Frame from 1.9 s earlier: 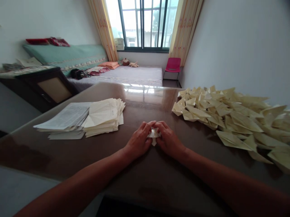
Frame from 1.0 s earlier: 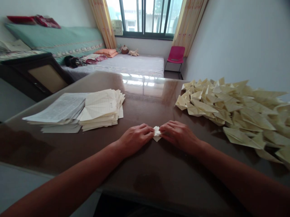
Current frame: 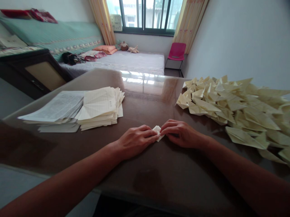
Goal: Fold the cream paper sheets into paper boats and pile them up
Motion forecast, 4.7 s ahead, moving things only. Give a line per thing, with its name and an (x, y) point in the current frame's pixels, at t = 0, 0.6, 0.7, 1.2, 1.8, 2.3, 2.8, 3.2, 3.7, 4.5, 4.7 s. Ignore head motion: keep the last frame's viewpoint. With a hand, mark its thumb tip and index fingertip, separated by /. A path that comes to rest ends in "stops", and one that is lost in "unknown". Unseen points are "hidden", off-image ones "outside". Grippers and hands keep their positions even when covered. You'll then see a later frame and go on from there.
cream paper boat: (158, 133) (157, 133) (158, 133) (158, 133) (159, 132) (159, 132) (159, 127) (156, 120) (156, 123) (159, 128) (159, 127)
left hand: (154, 142)/(161, 138) (155, 144)/(159, 140) (155, 145)/(158, 140) (155, 144)/(160, 140) (157, 134)/(157, 132) (156, 132)/(157, 131) (152, 123)/(154, 123) (145, 118)/(144, 120) (154, 130)/(153, 126) (155, 131)/(150, 133) (155, 131)/(151, 134)
right hand: (168, 136)/(159, 137) (167, 136)/(159, 137) (163, 132)/(160, 130) (161, 133)/(161, 131) (161, 130)/(161, 132) (160, 131)/(161, 132) (164, 122)/(163, 125) (167, 120)/(169, 120) (167, 124)/(168, 125) (162, 136)/(160, 121) (161, 132)/(158, 127)

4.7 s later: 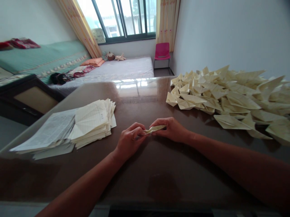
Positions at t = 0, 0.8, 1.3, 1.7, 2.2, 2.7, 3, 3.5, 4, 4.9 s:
cream paper boat: (151, 130) (150, 131) (149, 131) (149, 126) (151, 126) (141, 123) (149, 118) (220, 72) hidden hidden
left hand: (148, 135)/(144, 138) (148, 134)/(148, 132) (146, 134)/(146, 131) (140, 131)/(140, 131) (143, 132)/(145, 133) (131, 127)/(133, 129) (140, 124)/(143, 118) (134, 129)/(138, 122) (106, 133)/(112, 125) (87, 122)/(90, 124)
right hand: (153, 134)/(151, 130) (154, 133)/(152, 131) (156, 130)/(156, 130) (160, 126)/(161, 125) (158, 127)/(156, 123) (158, 126)/(155, 112) (158, 118)/(158, 119) (225, 74)/(224, 76) (220, 89)/(213, 83) (161, 131)/(154, 132)

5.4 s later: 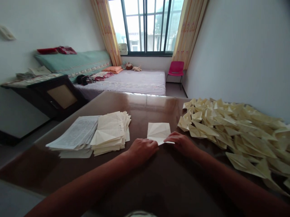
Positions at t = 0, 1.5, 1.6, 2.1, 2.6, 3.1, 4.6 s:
left hand: (156, 150)/(155, 147) (157, 138)/(161, 134) (158, 138)/(160, 134) (155, 138)/(159, 134) (155, 138)/(158, 135) (152, 139)/(156, 140) (158, 146)/(161, 133)
right hand: (169, 143)/(164, 144) (166, 127)/(168, 126) (166, 127)/(168, 124) (166, 137)/(164, 133) (163, 141)/(162, 141) (167, 136)/(165, 138) (166, 130)/(167, 131)

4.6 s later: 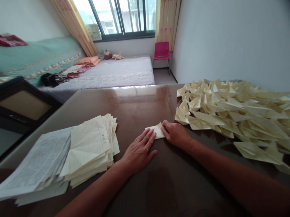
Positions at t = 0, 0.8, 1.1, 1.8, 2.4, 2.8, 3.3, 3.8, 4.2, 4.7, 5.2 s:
left hand: (156, 152)/(157, 135) (155, 153)/(156, 137) (154, 152)/(156, 136) (149, 147)/(151, 139) (149, 142)/(151, 128) (142, 134)/(140, 121) (150, 142)/(153, 139) (147, 146)/(152, 143) (145, 145)/(150, 143) (147, 146)/(152, 140) (150, 148)/(155, 142)
right hand: (162, 128)/(164, 129) (164, 127)/(161, 120) (155, 160)/(152, 136) (161, 151)/(163, 135) (163, 131)/(160, 116) (163, 127)/(161, 116) (161, 130)/(161, 124) (160, 145)/(160, 145) (159, 135)/(165, 139) stops

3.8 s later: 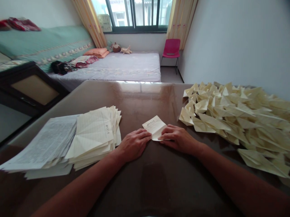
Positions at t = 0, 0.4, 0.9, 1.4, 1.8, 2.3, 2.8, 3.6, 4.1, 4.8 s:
left hand: (149, 141)/(154, 139) (147, 140)/(152, 138) (149, 142)/(154, 137) (152, 144)/(156, 138) (153, 145)/(160, 138) (152, 145)/(160, 137) (141, 132)/(149, 124) (154, 144)/(157, 143) (152, 134)/(153, 130) (149, 131)/(152, 126)
right hand: (162, 142)/(161, 142) (162, 132)/(167, 137) (161, 132)/(167, 135) (161, 132)/(166, 135) (162, 136)/(162, 134) (174, 144)/(171, 146) (168, 135)/(164, 133) (164, 134)/(159, 135) (159, 136)/(161, 137) (159, 137)/(159, 135)

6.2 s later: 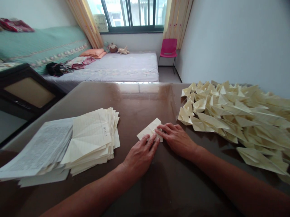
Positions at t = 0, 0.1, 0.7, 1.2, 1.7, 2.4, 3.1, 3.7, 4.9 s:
cream lined paper sheet: (151, 131) (151, 131) (153, 130) (155, 137) stops
left hand: (153, 150)/(159, 141) (153, 150)/(159, 141) (147, 142)/(152, 136) (148, 141)/(154, 131) (152, 147)/(154, 138) (154, 148)/(155, 140) (151, 147)/(155, 138) (152, 147)/(155, 137) (150, 146)/(154, 140)
right hand: (164, 137)/(155, 131) (164, 137)/(156, 129) (156, 144)/(155, 128) (162, 135)/(155, 133) (162, 141)/(154, 133) (166, 146)/(155, 140) (166, 144)/(156, 136) (160, 148)/(155, 134) (161, 148)/(155, 133)

